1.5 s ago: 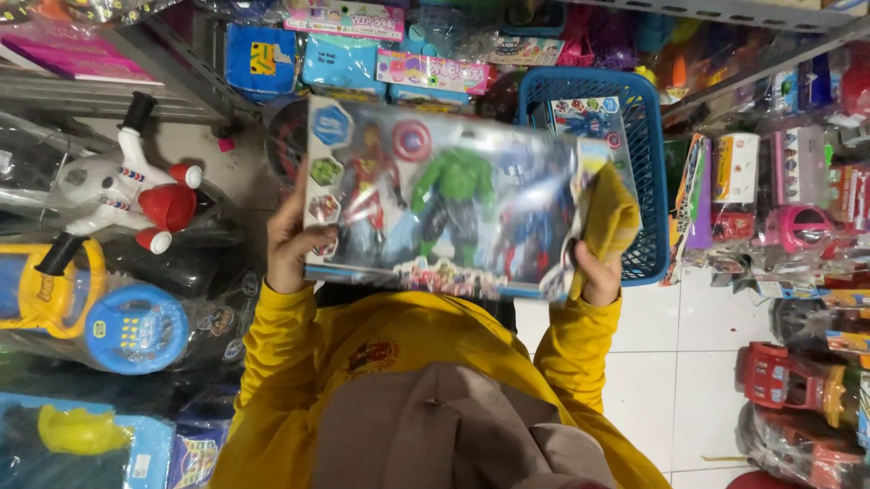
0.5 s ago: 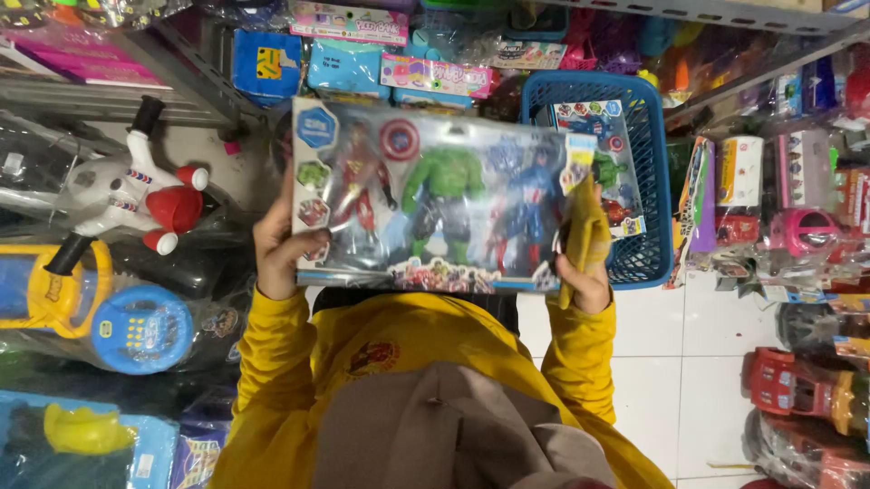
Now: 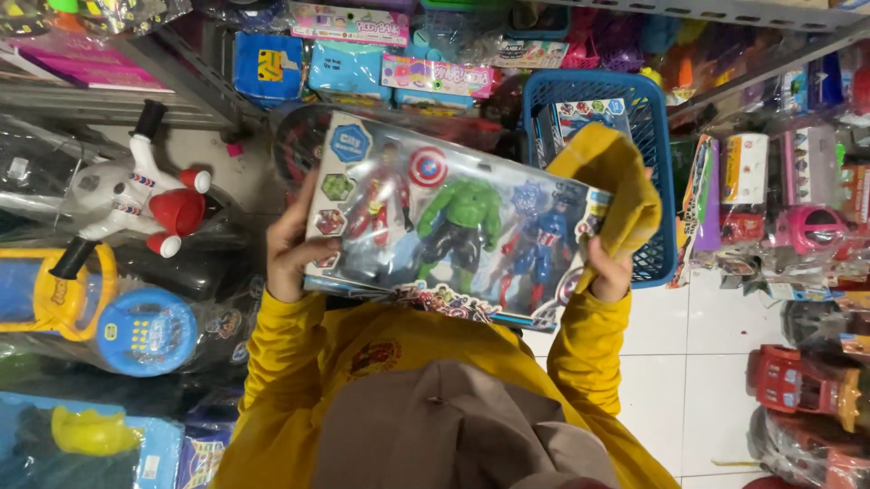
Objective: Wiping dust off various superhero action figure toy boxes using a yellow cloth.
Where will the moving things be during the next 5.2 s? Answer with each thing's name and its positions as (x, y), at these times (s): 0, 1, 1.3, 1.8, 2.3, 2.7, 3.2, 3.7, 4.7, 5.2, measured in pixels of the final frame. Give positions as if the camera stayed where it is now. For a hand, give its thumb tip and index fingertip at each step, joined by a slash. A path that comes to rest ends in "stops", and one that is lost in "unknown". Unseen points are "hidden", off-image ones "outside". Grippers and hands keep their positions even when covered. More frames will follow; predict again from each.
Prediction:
large superhero action figure box: (453, 221) (443, 209) (487, 169) (503, 179) (497, 174) (486, 159) (473, 153) (487, 189) (468, 155) (462, 158)
yellow cloth: (614, 187) (606, 203) (657, 206) (677, 116) (620, 181) (570, 193) (552, 192) (598, 178) (550, 183) (538, 198)
left hand: (328, 252)/(315, 168) (319, 250)/(301, 164) (380, 264)/(352, 181) (395, 227)/(413, 153) (395, 250)/(404, 173) (389, 246)/(391, 164) (375, 245)/(382, 156) (386, 262)/(398, 180) (384, 244)/(385, 165) (374, 251)/(379, 164)
right hand: (586, 245)/(621, 182) (579, 253)/(614, 187) (622, 206)/(644, 165) (640, 142)/(698, 102) (568, 206)/(616, 161) (544, 226)/(589, 166) (533, 219)/(578, 144) (551, 202)/(603, 134) (534, 203)/(583, 132) (514, 221)/(561, 143)

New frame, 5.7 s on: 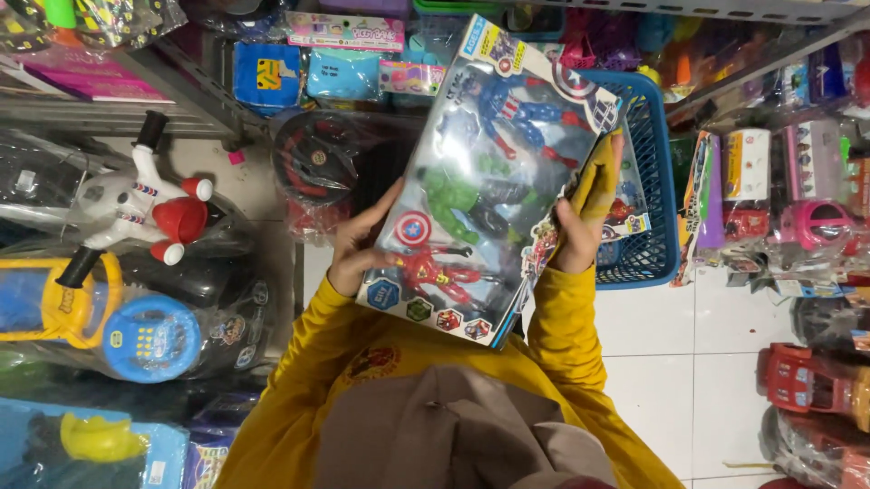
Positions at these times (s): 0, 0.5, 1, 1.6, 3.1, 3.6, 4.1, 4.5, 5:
large superhero action figure box: (489, 183) (454, 149) (464, 176) (449, 146) (450, 151) (416, 120) (453, 224) (441, 211) (445, 227)
yellow cloth: (597, 183) (528, 215) (558, 185) (523, 227) (523, 230) (571, 207) (612, 197) (601, 213) (600, 183)
left hand: (385, 260)/(395, 179) (366, 250)/(372, 163) (369, 262)/(382, 176) (358, 247)/(356, 160) (359, 254)/(353, 164) (411, 246)/(366, 170) (326, 237)/(331, 147) (317, 246)/(300, 162) (319, 251)/(313, 167)
right hand: (538, 214)/(591, 142) (513, 232)/(559, 158) (529, 205)/(579, 130) (497, 259)/(542, 185) (496, 264)/(534, 186) (526, 215)/(579, 176) (591, 231)/(616, 175) (565, 232)/(607, 177) (575, 233)/(618, 171)

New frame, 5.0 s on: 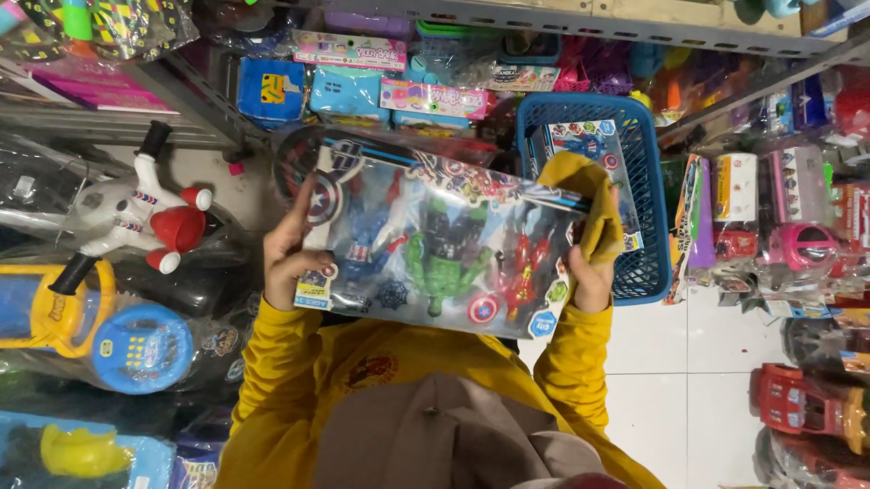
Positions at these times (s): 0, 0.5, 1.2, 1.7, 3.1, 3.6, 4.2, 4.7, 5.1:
large superhero action figure box: (442, 242) (421, 207) (418, 211) (434, 235) (488, 205) (479, 177) (475, 215) (457, 201) (454, 181)
yellow cloth: (590, 201) (566, 246) (560, 248) (591, 208) (661, 199) (567, 209) (598, 176) (560, 192) (539, 208)
left hand: (318, 263)/(315, 182) (302, 254)/(278, 165) (297, 255)/(281, 168) (306, 266)/(304, 175) (352, 268)/(369, 196) (404, 239)/(409, 158) (386, 265)/(398, 182) (380, 263)/(386, 177) (386, 261)/(386, 175)
right hand: (567, 248)/(607, 191) (549, 264)/(575, 198) (547, 270)/(574, 203) (573, 264)/(605, 201) (623, 204)/(615, 164) (542, 215)/(591, 169) (549, 195)/(604, 150) (521, 212)/(572, 158) (510, 231)/(560, 167)

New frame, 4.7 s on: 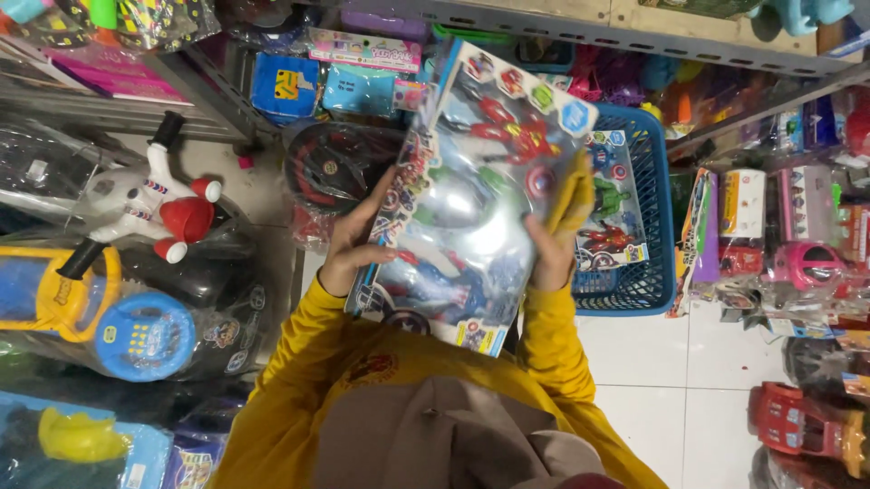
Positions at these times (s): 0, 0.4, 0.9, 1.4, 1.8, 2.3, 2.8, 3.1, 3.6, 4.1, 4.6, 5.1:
large superhero action figure box: (469, 201) (467, 181) (458, 146) (503, 152) (503, 169) (445, 207) (459, 162) (473, 205) (476, 211) (483, 205) (488, 204) (504, 207)
yellow cloth: (572, 197) (550, 213) (535, 273) (593, 251) (633, 259) (593, 167) (627, 182) (627, 188) (605, 172) (587, 182) (536, 192) (520, 187)
left hand: (389, 259)/(399, 174) (396, 257)/(399, 172) (388, 235)/(370, 140) (403, 222)/(395, 145) (432, 193)/(466, 187) (395, 203)/(395, 174) (362, 234)/(367, 189) (356, 245)/(361, 180) (369, 258)/(371, 179) (371, 260)/(370, 178) (379, 258)/(381, 180) (390, 258)/(393, 177)
right hand: (532, 216)/(586, 164) (520, 234)/(573, 172) (505, 283)/(544, 210) (547, 272)/(588, 215) (599, 280)/(628, 220) (585, 185)/(609, 151) (588, 216)/(609, 173) (592, 216)/(618, 173) (555, 222)/(562, 165) (521, 237)/(515, 182) (496, 235)/(497, 180) (491, 227)/(488, 175)

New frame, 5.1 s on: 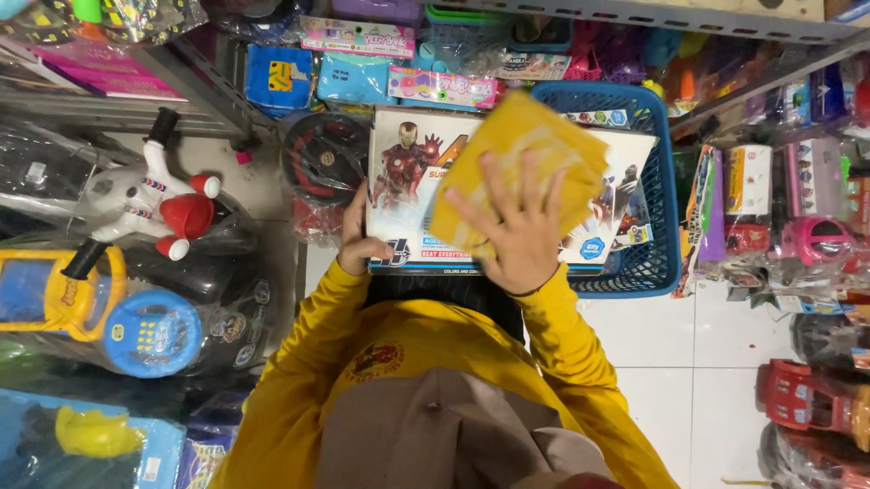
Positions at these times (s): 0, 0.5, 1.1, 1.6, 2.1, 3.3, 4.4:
large superhero action figure box: (503, 194) (520, 195) (519, 188) (514, 149) (514, 167) (469, 168) (476, 186)
yellow cloth: (519, 174) (482, 163) (485, 182) (462, 212) (467, 226) (587, 212) (603, 171)
left hand: (387, 251)/(387, 167) (400, 247)/(408, 162) (396, 221)/(400, 162) (379, 190)/(394, 144) (376, 203)/(379, 157) (328, 215)/(336, 159) (360, 232)/(361, 166)
right hand: (490, 216)/(485, 163) (444, 206)/(437, 154) (441, 249)/(406, 196) (443, 272)/(390, 236) (440, 261)/(406, 244) (526, 260)/(525, 212) (523, 222)/(518, 170)

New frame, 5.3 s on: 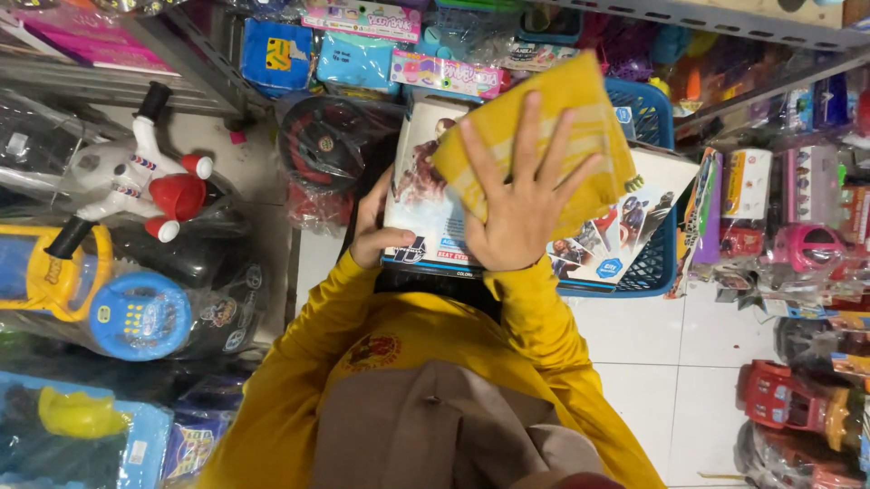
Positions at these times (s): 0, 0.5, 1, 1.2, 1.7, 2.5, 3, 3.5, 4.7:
large superhero action figure box: (533, 197) (525, 182) (503, 157) (513, 161) (489, 162) (518, 178) (531, 194) (502, 156) (463, 152)
yellow cloth: (538, 147) (509, 182) (530, 205) (516, 224) (600, 204) (549, 147) (507, 149) (621, 201) (549, 255)
left hand: (406, 235)/(412, 155) (385, 204)/(398, 152) (364, 198)/(375, 141) (370, 206)/(377, 149) (352, 208)/(356, 146) (392, 214)/(392, 150) (407, 213)/(417, 155) (365, 204)/(358, 133) (418, 153)/(392, 87)
right hand: (448, 208)/(427, 154) (438, 240)/(419, 185) (474, 255)/(440, 229) (487, 255)/(468, 217) (524, 234)/(527, 191) (483, 214)/(453, 176) (450, 217)/(411, 173) (589, 212)/(613, 175) (526, 291)/(509, 286)

